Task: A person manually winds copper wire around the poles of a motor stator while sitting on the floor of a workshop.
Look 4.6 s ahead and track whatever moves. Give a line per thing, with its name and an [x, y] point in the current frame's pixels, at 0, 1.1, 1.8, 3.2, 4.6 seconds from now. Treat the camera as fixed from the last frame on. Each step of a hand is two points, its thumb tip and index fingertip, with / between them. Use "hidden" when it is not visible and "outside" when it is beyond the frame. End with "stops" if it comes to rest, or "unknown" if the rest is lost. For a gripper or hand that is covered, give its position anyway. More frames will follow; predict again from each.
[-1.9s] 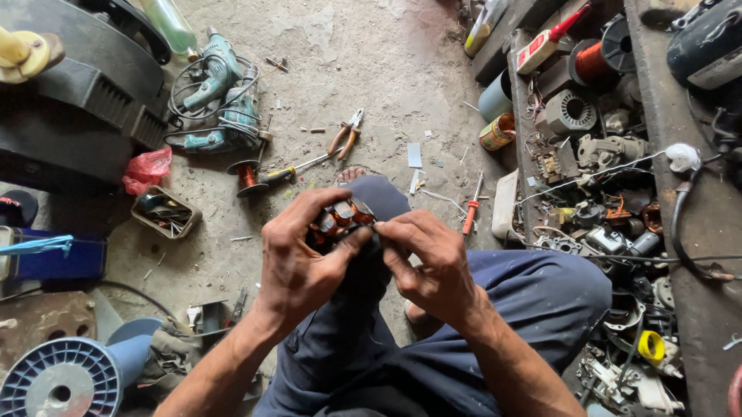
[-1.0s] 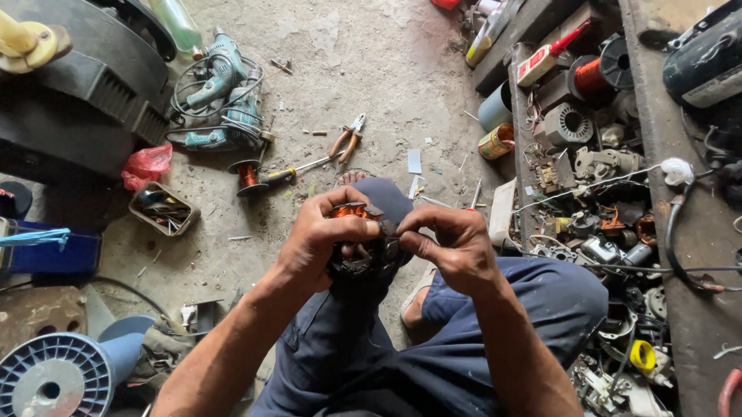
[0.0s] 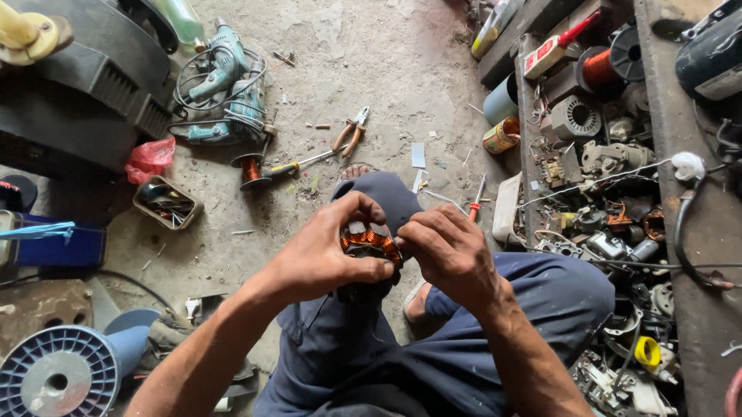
motor stator with copper windings: [370, 253] [359, 212] [365, 236] [366, 219] [379, 234]
left hand: [388, 269]/[380, 222] [396, 220]/[372, 190] [371, 216]/[381, 210] [406, 232]/[386, 202] [406, 252]/[397, 220]
right hand: [399, 227]/[398, 230] [404, 228]/[393, 226] [403, 239]/[404, 230] [416, 239]/[405, 234] [417, 234]/[408, 231]

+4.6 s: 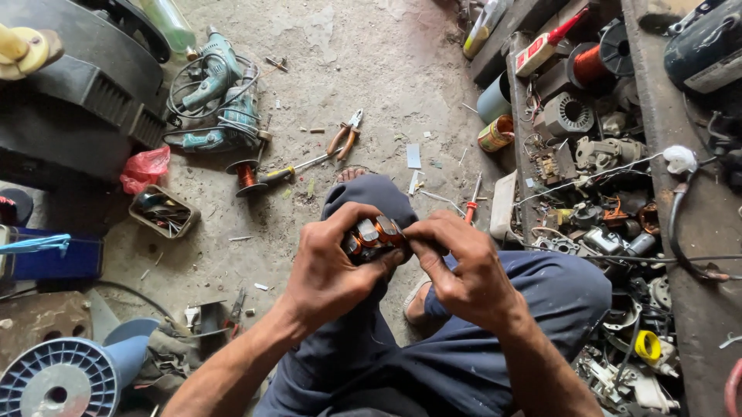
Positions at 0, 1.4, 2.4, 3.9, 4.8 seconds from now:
motor stator with copper windings: [372, 240] [375, 251] [356, 216] [375, 203] [364, 217]
left hand: [399, 257]/[390, 225] [394, 278]/[389, 241] [388, 224]/[367, 194] [403, 226]/[394, 189] [397, 226]/[377, 192]
right hand: [410, 238]/[401, 236] [407, 237]/[405, 240] [399, 234]/[393, 227] [427, 217]/[412, 212] [412, 242]/[406, 232]

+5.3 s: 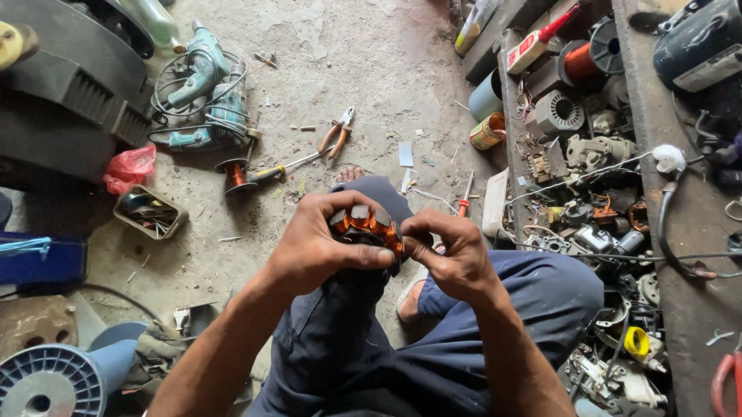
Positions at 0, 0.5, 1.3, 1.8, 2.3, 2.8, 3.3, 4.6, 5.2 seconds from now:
motor stator with copper windings: [366, 235] [378, 232] [372, 222] [380, 245] [383, 241] [376, 220] [373, 240] [374, 220] [374, 249]
left hand: [402, 267]/[392, 225] [401, 262]/[394, 222] [410, 241]/[393, 205] [410, 284]/[403, 239] [406, 274]/[405, 237] [404, 247]/[392, 203] [403, 256]/[393, 221] [411, 244]/[391, 210] [393, 251]/[395, 222]
right hand: [394, 240]/[394, 240] [417, 224]/[417, 226] [415, 248]/[409, 241] [409, 254]/[409, 254] [416, 235]/[417, 233] [426, 262]/[418, 244] [418, 266]/[418, 259] [423, 253]/[411, 245] [417, 266]/[413, 255]

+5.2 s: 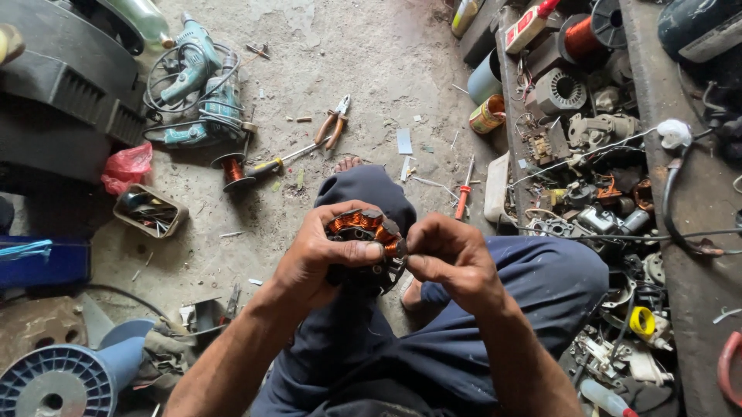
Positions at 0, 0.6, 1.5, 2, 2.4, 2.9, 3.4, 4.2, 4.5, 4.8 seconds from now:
left hand: [383, 248]/[386, 217] [390, 281]/[388, 241] [393, 251]/[382, 217] [385, 251]/[378, 220] [370, 252]/[383, 223] [388, 283]/[380, 246] [396, 255]/[392, 225] [377, 257]/[382, 250] [381, 267]/[387, 269] [382, 239]/[384, 227]
right hand: [410, 261]/[406, 250] [397, 248]/[395, 249] [410, 251]/[400, 245] [409, 263]/[404, 255] [400, 263]/[392, 258] [401, 239]/[399, 239] [411, 243]/[401, 239] [401, 260]/[394, 255] [407, 269]/[399, 266] [402, 257]/[396, 253]

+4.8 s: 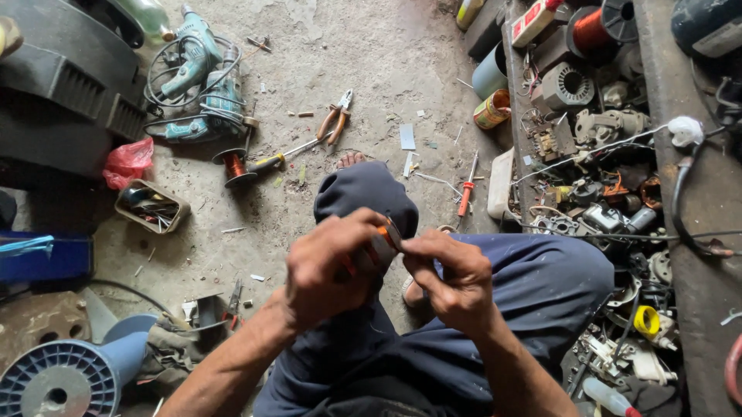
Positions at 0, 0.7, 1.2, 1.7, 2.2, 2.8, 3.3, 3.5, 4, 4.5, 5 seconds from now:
motor stator with copper windings: [369, 247] [353, 238] [355, 261] [353, 262] [363, 258] [353, 239] [340, 220] [334, 219] [330, 219] [324, 238] [334, 260]
left hand: [384, 242]/[386, 230] [374, 240]/[359, 221] [368, 257]/[374, 233] [379, 293]/[375, 252] [386, 291]/[377, 236] [382, 249]/[364, 212] [377, 236]/[350, 197] [368, 231]/[342, 202] [369, 237]/[341, 204] [345, 254]/[332, 223] [328, 290]/[345, 240]
right hand: [405, 259]/[399, 255] [397, 269]/[391, 276] [396, 277]/[397, 275] [387, 263]/[387, 261] [393, 242]/[393, 248] [399, 252]/[386, 243] [389, 242]/[376, 233] [381, 239]/[370, 233] [374, 239]/[359, 235] [380, 265]/[374, 265] [377, 281]/[376, 280]

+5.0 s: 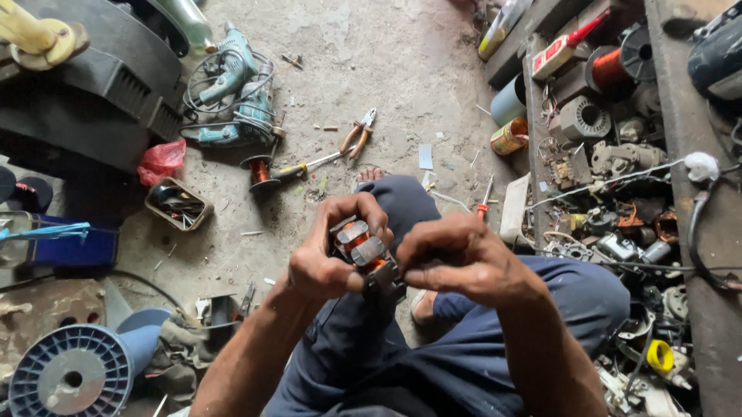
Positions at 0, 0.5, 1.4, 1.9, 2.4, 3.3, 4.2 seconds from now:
motor stator with copper windings: [366, 255] [388, 222] [404, 200] [389, 208] [397, 225] [397, 205] [397, 194]
left hand: [360, 282]/[376, 237] [390, 219]/[395, 197] [377, 193]/[404, 163] [412, 242]/[411, 187] [420, 246]/[412, 189] [414, 215]/[408, 173] [418, 214]/[417, 169]
right hand: [406, 278]/[405, 278] [433, 233]/[426, 226] [421, 225]/[421, 194] [410, 233]/[406, 205] [432, 241]/[413, 212] [423, 226]/[414, 219] [442, 196]/[427, 202]

